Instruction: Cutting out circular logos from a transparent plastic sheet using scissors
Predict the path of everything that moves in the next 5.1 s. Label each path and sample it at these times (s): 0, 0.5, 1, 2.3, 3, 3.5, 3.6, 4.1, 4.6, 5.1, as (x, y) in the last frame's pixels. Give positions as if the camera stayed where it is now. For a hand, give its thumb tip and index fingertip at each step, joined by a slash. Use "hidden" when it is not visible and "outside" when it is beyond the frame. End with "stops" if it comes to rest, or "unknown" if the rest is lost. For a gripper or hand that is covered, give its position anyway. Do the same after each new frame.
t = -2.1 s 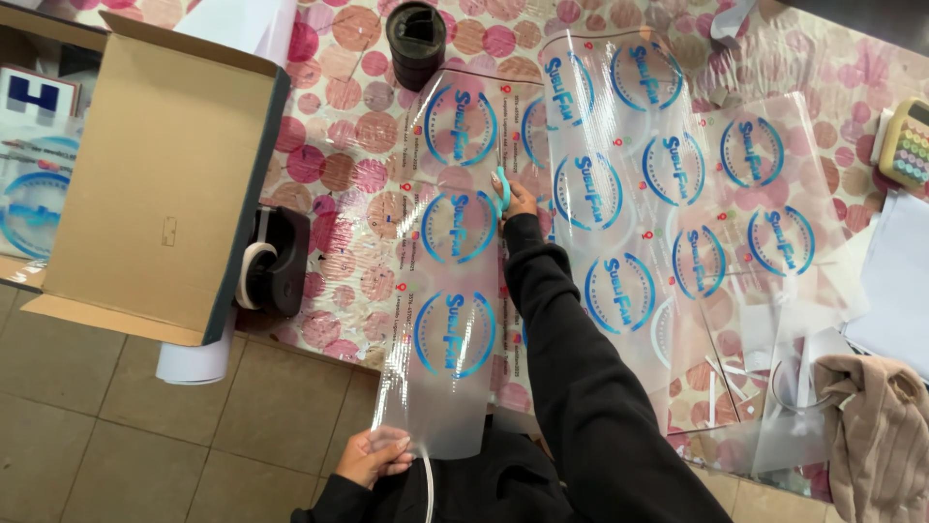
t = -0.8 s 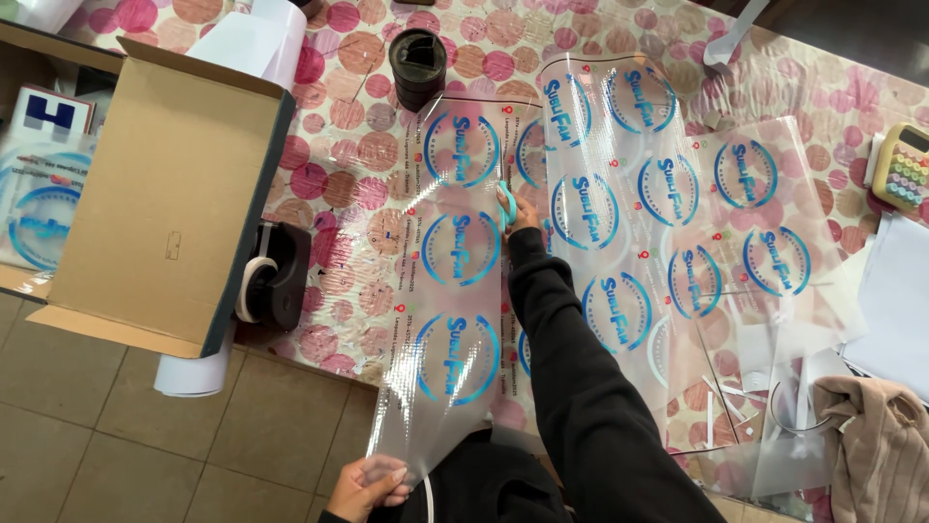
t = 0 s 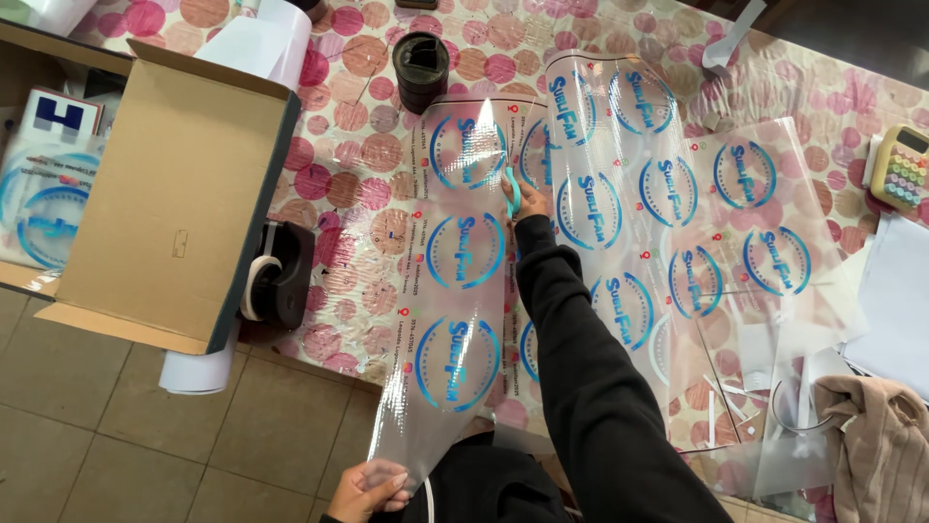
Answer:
teal-handled scissors: (512, 186) (509, 185) (512, 179) (500, 162) (495, 164) (497, 149) (494, 150) (457, 189) (727, 353) (662, 354)
clear plastic strip with blue logos: (460, 279) (459, 278) (460, 281) (451, 282) (446, 286) (447, 289) (447, 286) (421, 295) (515, 308) (529, 308)
left hand: (403, 479)/(403, 475) (405, 479)/(406, 475) (404, 485)/(406, 480) (406, 492)/(406, 489) (398, 497)/(399, 493) (401, 501)/(401, 498) (401, 502)/(401, 498) (376, 498)/(379, 490) (317, 371)/(313, 379) (346, 321)/(337, 318)
right hand: (503, 181)/(501, 181) (497, 182)/(499, 185) (501, 176)/(502, 175) (487, 164)/(491, 164) (481, 170)/(487, 167) (482, 146)/(486, 155) (479, 151)/(486, 160) (440, 209)/(462, 190) (702, 329)/(712, 339) (624, 346)/(656, 351)

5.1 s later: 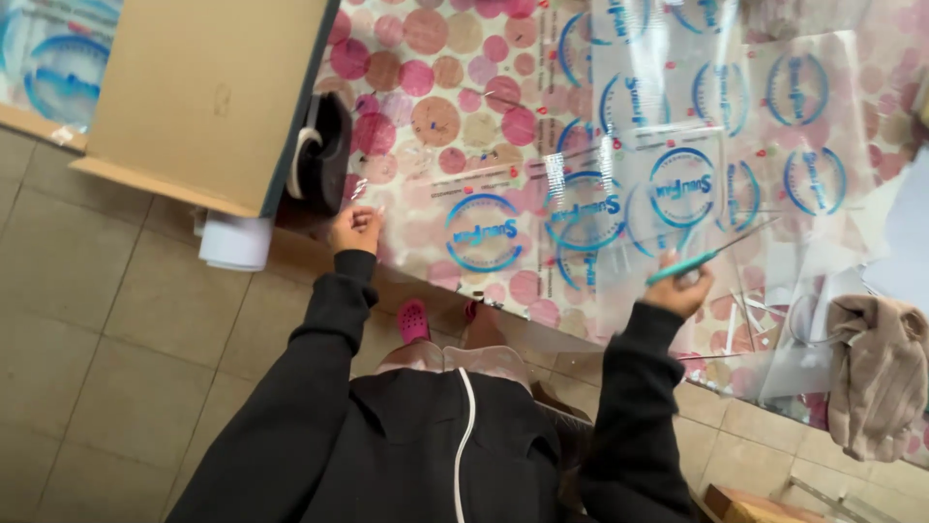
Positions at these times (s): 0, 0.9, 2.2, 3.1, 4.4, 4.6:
teal-handled scissors: (700, 259) (455, 321) (448, 314) (436, 293) (426, 267) (425, 262)
left hand: (379, 216)/(369, 212) (413, 284)/(412, 282) (409, 295)/(409, 295) (406, 298)/(405, 298) (399, 300)/(399, 299) (400, 304)/(402, 303)
right hand: (661, 251)/(693, 256) (452, 326)/(441, 330) (436, 324)/(434, 324) (419, 298)/(425, 305) (405, 273)/(415, 283) (403, 263)/(412, 273)

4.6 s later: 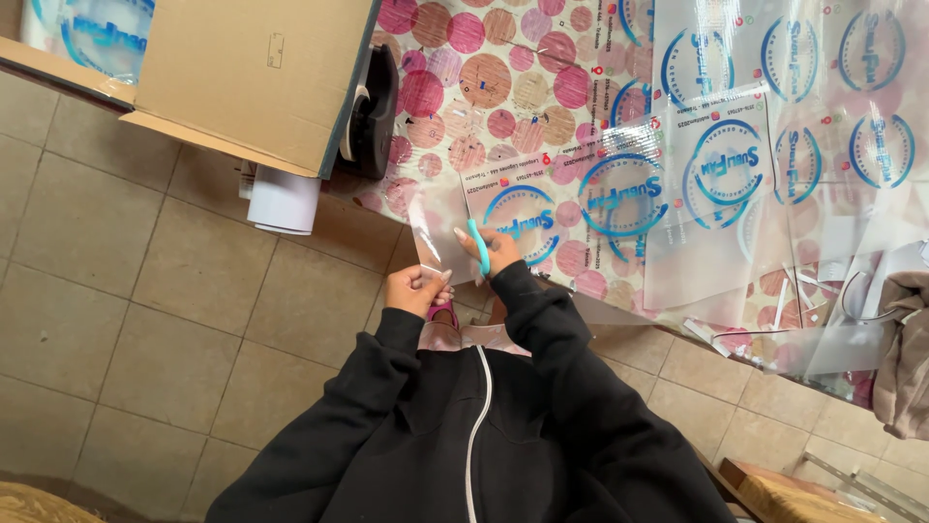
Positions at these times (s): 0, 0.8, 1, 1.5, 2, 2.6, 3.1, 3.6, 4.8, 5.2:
teal-handled scissors: (475, 235) (522, 267) (685, 308) (831, 380) (651, 311) (527, 297) (524, 292) (523, 292) (511, 266) (510, 263)
clear plastic strip with blue logos: (610, 195) (641, 204) (641, 204) (619, 202) (586, 201) (561, 206) (558, 208) (560, 210) (556, 215) (555, 217)
blank clear plastic offcut: hidden (479, 273) (676, 263) (823, 347) hidden hidden hidden hidden hidden hidden
left hand: (447, 278)/(448, 277) (462, 326)/(456, 322) (460, 292)/(459, 282) (474, 260)/(441, 269) (450, 258)/(438, 245) (422, 261)/(418, 243) (421, 262)/(417, 245) (420, 265)/(416, 246) (418, 275)/(413, 255) (417, 277)/(412, 257)
right hand: (454, 236)/(461, 247) (503, 282)/(513, 259) (673, 319)/(678, 297) (825, 361)/(848, 386) (611, 324)/(640, 299) (527, 304)/(516, 302) (520, 300)/(512, 297) (518, 301)/(512, 300) (505, 271)/(506, 273) (503, 267)/(503, 271)

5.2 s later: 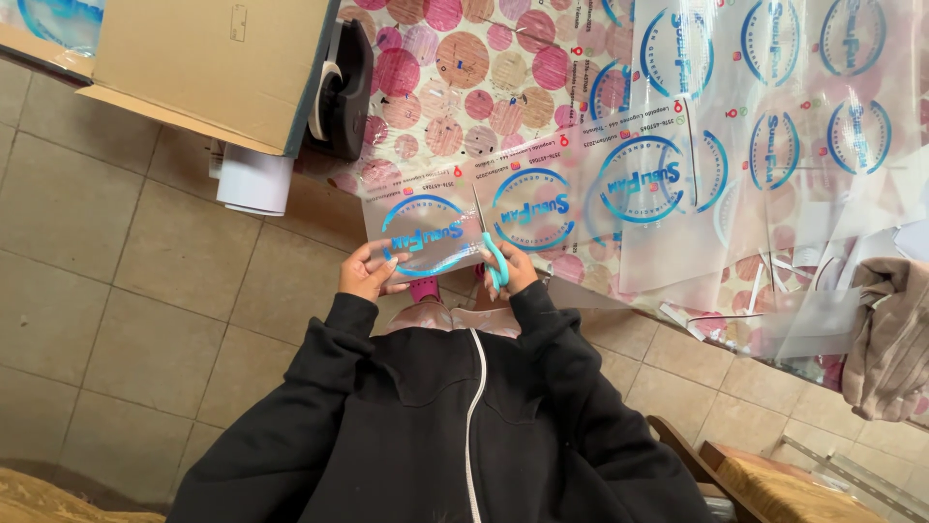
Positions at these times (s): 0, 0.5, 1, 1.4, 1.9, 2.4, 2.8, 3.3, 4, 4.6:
teal-handled scissors: (489, 247) (481, 231) (480, 225) (475, 226) (551, 251) (566, 266) (575, 275) (556, 282) (528, 306) (484, 269)
clear plastic strip with blue logos: (533, 200) (530, 198) (528, 204) (573, 187) (573, 187) (573, 187) (573, 187) (573, 187) (480, 175) (470, 171)
clear plastic square with blue logo: hidden hidden hidden (411, 236) (257, 192) outside outside outside stops
left hand: (395, 260)/(391, 240) (392, 262)/(389, 242) (388, 267)/(386, 246) (381, 268)/(378, 246) (207, 236)/(197, 191) outside outside (466, 254)/(449, 258) (395, 226)/(394, 222) (412, 208)/(419, 228)
right hand: (481, 251)/(483, 255) (471, 239)/(477, 239) (469, 224)/(475, 232) (461, 230)/(471, 229) (536, 259)/(540, 255) (551, 269)/(557, 275) (560, 274)/(564, 283) (543, 281)/(546, 286) (521, 309)/(514, 307) (479, 276)/(473, 278)

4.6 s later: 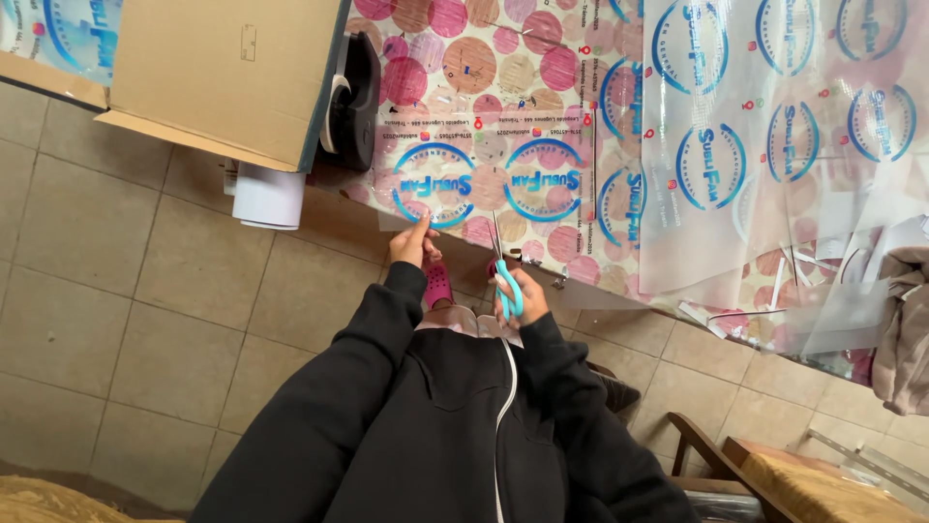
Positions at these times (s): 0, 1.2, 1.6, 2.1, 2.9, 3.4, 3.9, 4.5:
teal-handled scissors: (504, 273) (498, 271) (497, 273) (499, 265) (501, 249) (500, 245) (501, 238) (506, 225)
clear plastic strip with blue logos: (488, 176) (488, 193) (487, 195) (490, 199) (496, 207) (493, 207) (499, 216) (505, 220)
left hand: (430, 214)/(437, 234) (426, 238)/(435, 257) (426, 238)/(435, 257) (429, 243)/(436, 264) (431, 249)/(438, 269) (432, 251)/(437, 272) (431, 256)/(436, 278) (433, 263)/(437, 285)
right hand: (500, 280)/(493, 282) (493, 273)/(487, 279) (485, 279)/(489, 283) (489, 265)/(492, 275) (486, 252)/(495, 261) (482, 247)/(494, 258) (481, 239)/(497, 250) (490, 221)/(503, 239)

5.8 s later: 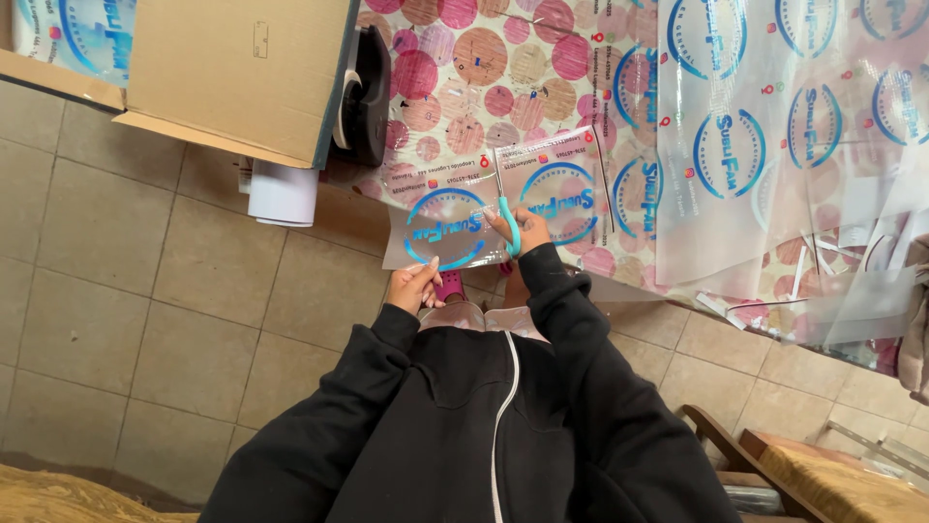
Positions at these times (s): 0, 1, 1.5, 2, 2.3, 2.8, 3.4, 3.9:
teal-handled scissors: (507, 215) (507, 205) (502, 210) (545, 216) (589, 232) (639, 281) (614, 256) (603, 276)
clear plastic strip with blue logos: (501, 206) (500, 200) (498, 204) (554, 200) stops
clear plastic square with blue logo: hidden hidden hidden (449, 267) (145, 79) (104, 17) (87, 12) (87, 12)
left hand: (436, 259)/(441, 281) (442, 246)/(445, 241) (441, 248)/(444, 243) (406, 290)/(406, 288) (140, 137)/(155, 152) (82, 28)/(16, 18) (379, 222)/(374, 202) (528, 243)/(523, 260)
right hand: (488, 215)/(503, 228) (502, 219)/(506, 210) (496, 221)/(501, 211) (541, 211)/(541, 213) (582, 242)/(590, 231) (631, 285)/(636, 279) (606, 262)/(612, 254) (597, 287)/(602, 276)

